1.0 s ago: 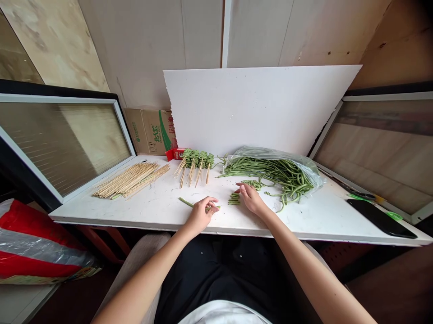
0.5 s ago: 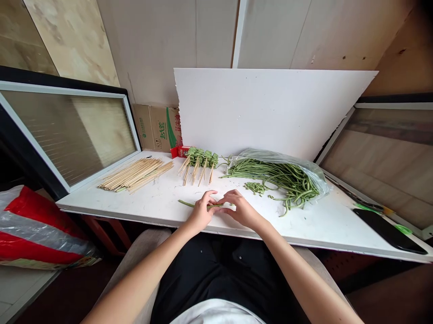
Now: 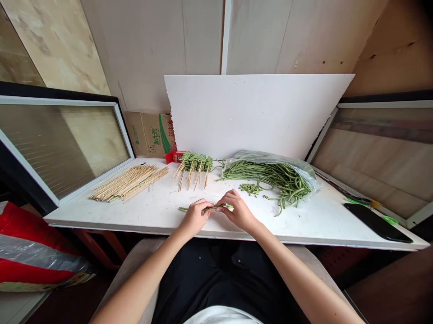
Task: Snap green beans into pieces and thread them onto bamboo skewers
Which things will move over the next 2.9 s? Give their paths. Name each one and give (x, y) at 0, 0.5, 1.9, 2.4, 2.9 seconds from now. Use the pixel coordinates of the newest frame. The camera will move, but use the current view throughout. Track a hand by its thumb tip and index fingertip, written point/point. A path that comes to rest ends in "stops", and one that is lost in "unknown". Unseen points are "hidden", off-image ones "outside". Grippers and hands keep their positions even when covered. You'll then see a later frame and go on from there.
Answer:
short green bean piece: hidden (233, 199) (240, 183) hidden hidden
right hand: (217, 208)/(216, 207) (218, 206)/(218, 209) (233, 183)/(233, 184) (231, 190)/(233, 195) (216, 207)/(215, 206)

